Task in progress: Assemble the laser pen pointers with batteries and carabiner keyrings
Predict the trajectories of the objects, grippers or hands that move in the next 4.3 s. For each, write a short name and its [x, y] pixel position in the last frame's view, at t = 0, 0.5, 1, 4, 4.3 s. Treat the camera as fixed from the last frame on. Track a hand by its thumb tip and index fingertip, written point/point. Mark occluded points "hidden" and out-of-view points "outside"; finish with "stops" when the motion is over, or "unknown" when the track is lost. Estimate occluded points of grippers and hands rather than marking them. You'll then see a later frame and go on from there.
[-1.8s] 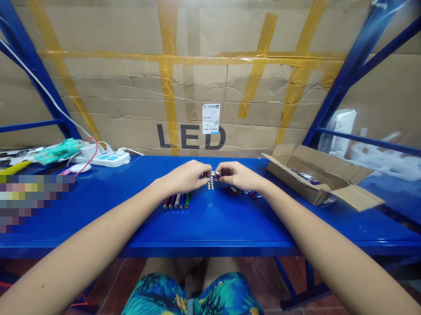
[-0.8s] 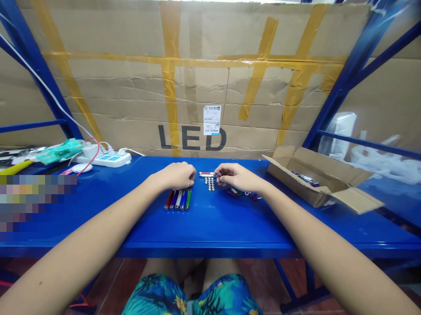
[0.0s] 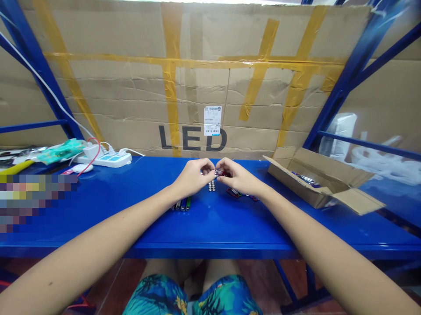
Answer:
red laser pen: [220, 172] [219, 174] [220, 175] [229, 166] [230, 165]
right hand: [217, 177]/[217, 173] [218, 173]/[216, 177] [219, 174]/[218, 178] [229, 164]/[230, 170] [228, 169]/[234, 171]

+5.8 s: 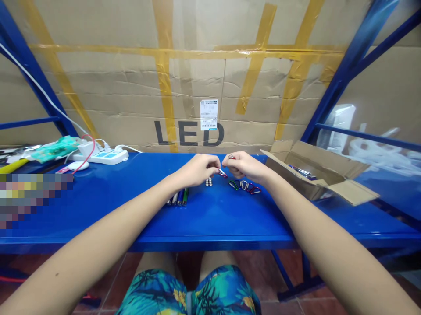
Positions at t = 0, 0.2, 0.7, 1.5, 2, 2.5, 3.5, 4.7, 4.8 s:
red laser pen: [225, 162] [226, 162] [227, 160] [227, 159] [227, 160] [219, 168] [223, 165] [218, 157] [219, 165]
red carabiner keyring: [222, 173] [218, 170] [218, 172] [218, 169] [216, 164] [213, 159] [216, 160] [215, 163] [228, 171]
left hand: [218, 172]/[221, 175] [212, 165]/[216, 165] [216, 163]/[218, 163] [216, 165]/[217, 172] [215, 163]/[215, 172] [211, 156]/[210, 167] [211, 160]/[211, 166] [196, 138]/[206, 146] [193, 137]/[207, 147]
right hand: [221, 164]/[229, 166] [216, 169]/[224, 172] [216, 164]/[229, 167] [217, 164]/[225, 168] [217, 161]/[222, 168] [219, 171]/[219, 171] [221, 164]/[219, 165] [218, 157]/[220, 164] [217, 160]/[225, 167]

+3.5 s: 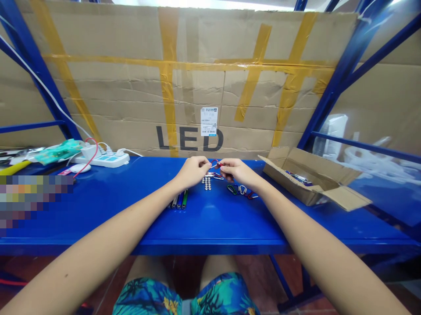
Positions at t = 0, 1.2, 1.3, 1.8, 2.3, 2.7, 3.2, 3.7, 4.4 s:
red laser pen: [222, 170] [217, 163] [218, 170] [218, 165] stops
red carabiner keyring: [215, 164] [215, 168] [227, 176] hidden hidden hidden hidden hidden hidden
left hand: [211, 165]/[210, 171] [197, 144]/[206, 152] [194, 142]/[207, 152] [190, 140]/[208, 151] stops
right hand: [220, 169]/[218, 170] [217, 163]/[220, 169] [216, 165]/[224, 172] [222, 161]/[225, 170] [222, 160]/[226, 171] stops

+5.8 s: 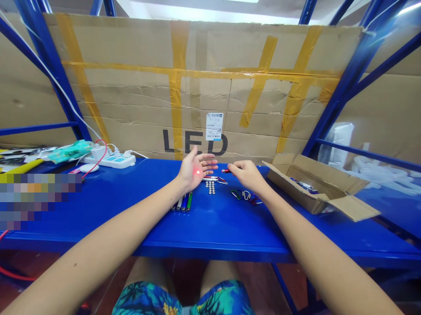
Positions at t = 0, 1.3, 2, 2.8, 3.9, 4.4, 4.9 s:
red laser pen: [227, 171] [209, 173] [209, 175] [211, 176] stops
green laser pen: [189, 201] [189, 201] [189, 201] [189, 201] [191, 205] [212, 207] [229, 178]
left hand: [199, 145]/[214, 156] [202, 172]/[208, 172] [204, 173]/[209, 174] [208, 175]/[210, 176] [192, 193]/[192, 192] [203, 181]/[203, 183] [211, 190]/[212, 192]
right hand: [228, 164]/[236, 175] [221, 174]/[218, 176] [222, 176]/[222, 178] [222, 179]/[221, 180] [200, 205]/[190, 208] [215, 215]/[220, 208] [234, 183]/[233, 178]

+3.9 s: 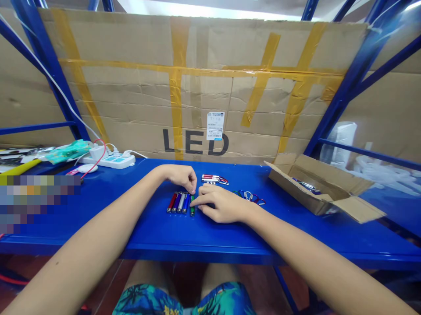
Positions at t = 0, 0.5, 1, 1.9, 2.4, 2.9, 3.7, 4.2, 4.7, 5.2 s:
green laser pen: [192, 206] [214, 208] [230, 178] [227, 175] [225, 171] [225, 172] [225, 174] stops
left hand: [193, 194]/[193, 192] [204, 181]/[204, 183] [212, 190]/[213, 193] [205, 192]/[208, 195] [212, 177]/[212, 179] [221, 175]/[224, 175] [207, 193]/[212, 196] [206, 192]/[211, 197] [208, 188]/[210, 189] [219, 175]/[221, 175]
right hand: [202, 206]/[191, 209] [217, 217]/[221, 210] [236, 183]/[234, 178] [229, 180]/[227, 181] [226, 175]/[224, 177] [225, 177]/[222, 178] [228, 177]/[223, 177] [226, 179]/[220, 180] [225, 179]/[221, 180] [224, 180]/[223, 182]

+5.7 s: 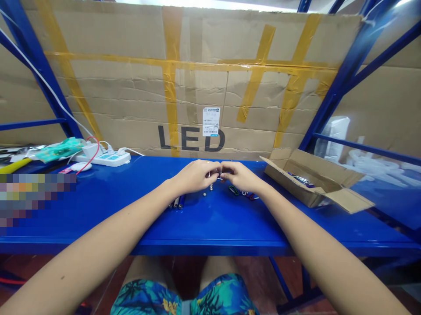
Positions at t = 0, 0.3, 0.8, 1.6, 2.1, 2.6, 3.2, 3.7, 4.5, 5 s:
left hand: [215, 174]/[220, 176] [212, 173]/[217, 173] [202, 195]/[207, 197] [215, 173]/[217, 173] [188, 187]/[190, 188] [213, 169]/[214, 170] [218, 169]/[218, 170] stops
right hand: [220, 175]/[217, 176] [222, 174]/[219, 174] [223, 173]/[220, 174] [219, 176]/[219, 178] [220, 176]/[218, 177] [220, 176]/[219, 178] [218, 172]/[222, 170] [219, 172]/[223, 169] [220, 170]/[223, 173] [222, 170]/[225, 169]

